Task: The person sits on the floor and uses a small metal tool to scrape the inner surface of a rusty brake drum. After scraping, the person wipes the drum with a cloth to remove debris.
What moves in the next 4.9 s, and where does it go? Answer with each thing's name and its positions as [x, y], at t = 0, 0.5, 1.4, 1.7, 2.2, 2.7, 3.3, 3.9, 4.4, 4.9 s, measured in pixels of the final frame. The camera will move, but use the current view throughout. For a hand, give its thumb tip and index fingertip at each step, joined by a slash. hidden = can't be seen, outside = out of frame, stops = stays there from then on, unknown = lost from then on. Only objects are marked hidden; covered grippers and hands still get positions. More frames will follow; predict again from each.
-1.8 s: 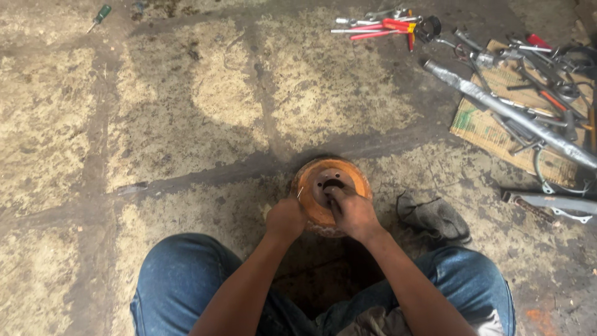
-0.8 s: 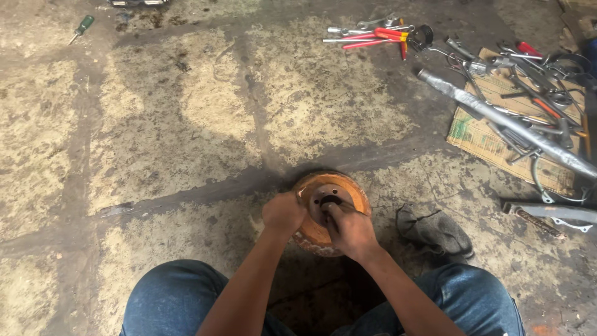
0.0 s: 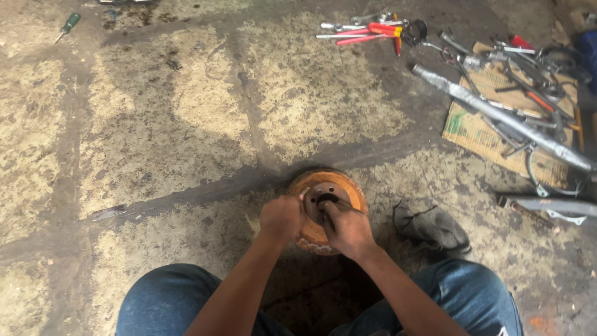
rusty orange brake drum: [326, 209] [326, 211] [329, 215] [333, 211] [326, 221] [324, 223] [323, 216] stops
small metal scraping tool: [302, 194] [292, 195] [297, 202] [298, 203] [293, 201] [297, 211] [298, 203] [298, 203] [303, 201] [296, 205]
left hand: [302, 205]/[293, 213] [291, 208]/[287, 209] [296, 219]/[287, 214] [296, 222]/[288, 218] [292, 215]/[286, 213] [297, 223]/[292, 226] [298, 217]/[290, 217] [298, 216]/[293, 216] [304, 208]/[298, 220] [296, 221]/[291, 222]
right hand: [327, 219]/[322, 209] [317, 220]/[322, 212] [322, 233]/[325, 215] [320, 225]/[330, 210] [317, 238]/[323, 224] [316, 240]/[322, 230] [312, 232]/[319, 220] stops

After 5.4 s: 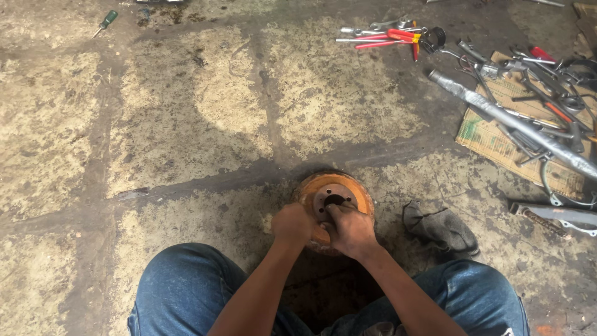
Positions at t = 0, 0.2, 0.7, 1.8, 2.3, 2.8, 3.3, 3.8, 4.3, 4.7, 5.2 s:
left hand: [308, 217]/[300, 219] [307, 217]/[299, 221] [310, 213]/[304, 219] [306, 214]/[300, 215] [304, 214]/[302, 214] [307, 220]/[297, 217] [310, 211]/[299, 221] [308, 219]/[302, 220] [312, 215]/[297, 218] [301, 207]/[294, 217] [310, 213]/[302, 215]

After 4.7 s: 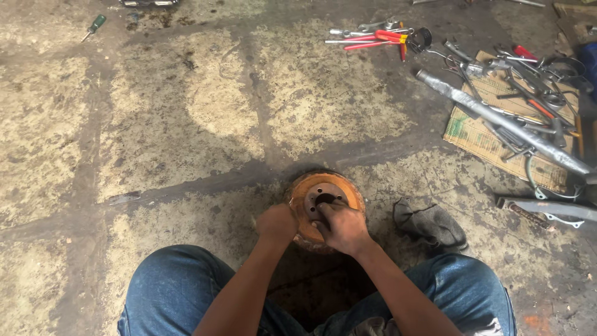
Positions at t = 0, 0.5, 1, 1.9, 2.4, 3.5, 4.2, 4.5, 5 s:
small metal scraping tool: [289, 203] [300, 199] [290, 203] [297, 199] [296, 197] [302, 196] [291, 208] stops
left hand: [293, 205]/[287, 216] [302, 212]/[294, 214] [293, 214]/[288, 219] [301, 214]/[295, 215] [299, 211]/[293, 213] [301, 212]/[295, 212] [307, 217]/[292, 228] [298, 208]/[288, 224] [303, 212]/[292, 223]

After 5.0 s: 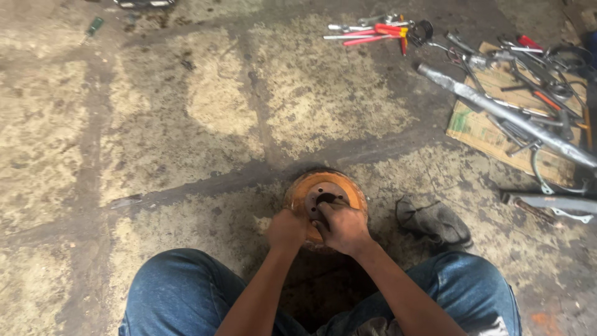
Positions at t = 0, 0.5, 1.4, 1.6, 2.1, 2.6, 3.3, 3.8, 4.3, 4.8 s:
small metal scraping tool: [293, 206] [301, 201] [291, 205] [302, 201] [301, 202] [291, 206] [291, 206] [290, 212] stops
left hand: [305, 212]/[295, 223] [305, 209]/[298, 217] [300, 213]/[292, 219] [303, 204]/[299, 218] [305, 220]/[297, 222] [302, 215]/[291, 221] [291, 214]/[287, 226] [290, 215]/[283, 226] [290, 217]/[286, 225] [292, 212]/[289, 229]

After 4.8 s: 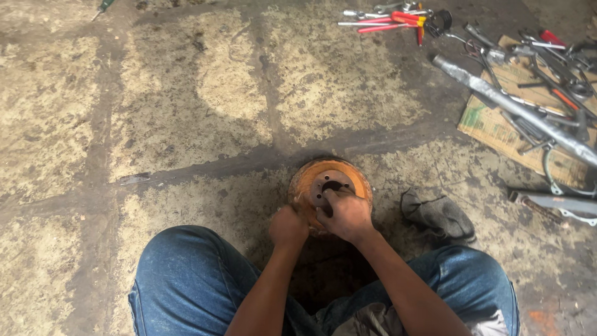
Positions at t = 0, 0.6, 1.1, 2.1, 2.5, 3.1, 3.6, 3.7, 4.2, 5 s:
small metal scraping tool: [295, 203] [299, 200] [301, 200] [305, 195] [305, 195] [306, 192] [299, 196] [308, 192] [306, 191] [307, 197]
left hand: [300, 200]/[295, 216] [302, 200]/[298, 208] [312, 209]/[299, 211] [309, 209]/[300, 210] [311, 207]/[299, 211] [308, 199]/[301, 205] [306, 209]/[298, 210] [310, 203]/[300, 204] stops

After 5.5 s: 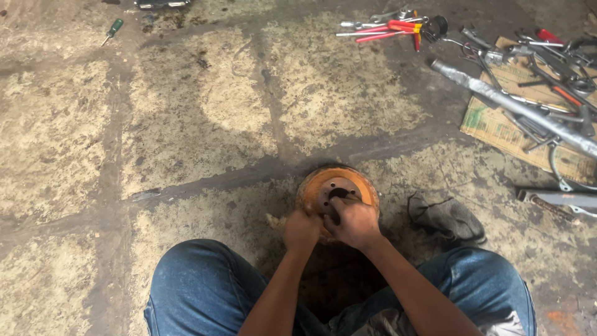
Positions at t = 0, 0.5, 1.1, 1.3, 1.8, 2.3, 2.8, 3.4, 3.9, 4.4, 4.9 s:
small metal scraping tool: [310, 208] [307, 211] [306, 209] [303, 209] [306, 213] [312, 208] [304, 213] [302, 212] [299, 214] [311, 212] [301, 217]

